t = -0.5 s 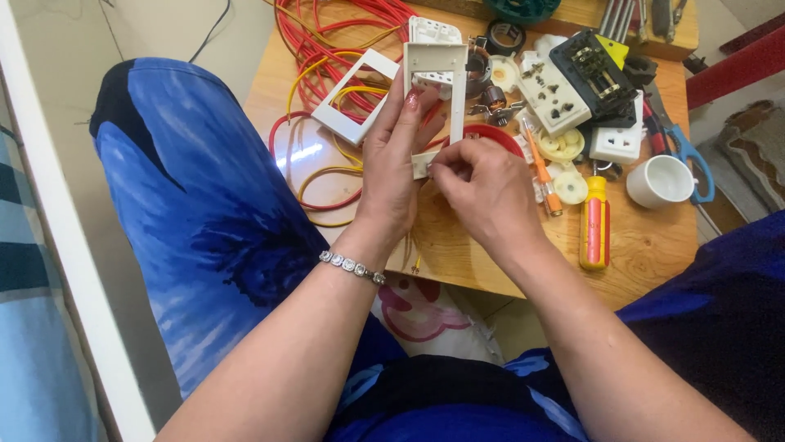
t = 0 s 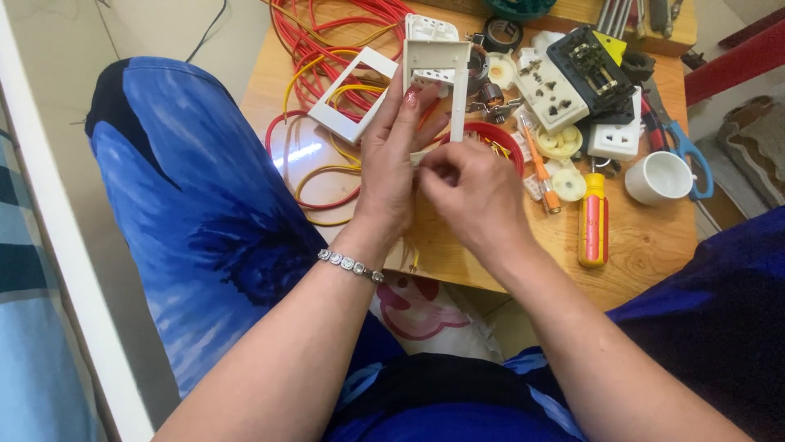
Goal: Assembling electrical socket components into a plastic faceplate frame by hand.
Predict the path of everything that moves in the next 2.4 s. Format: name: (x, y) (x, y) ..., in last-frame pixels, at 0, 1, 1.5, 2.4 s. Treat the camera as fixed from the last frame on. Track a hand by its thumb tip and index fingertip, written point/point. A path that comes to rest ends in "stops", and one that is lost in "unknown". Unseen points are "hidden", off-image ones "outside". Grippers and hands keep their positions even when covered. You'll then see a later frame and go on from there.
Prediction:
white plastic faceplate frame: (434, 104) (421, 99) (428, 107) (418, 98)
small crumpled white wipe: hidden (468, 146) (455, 155) (458, 129)
left hand: (415, 103)/(410, 66) (398, 93)/(393, 59) (407, 101)/(400, 64) (393, 90)/(415, 75)
right hand: (431, 175)/(428, 171) (483, 148)/(479, 148) (460, 164)/(468, 159) (470, 133)/(467, 119)

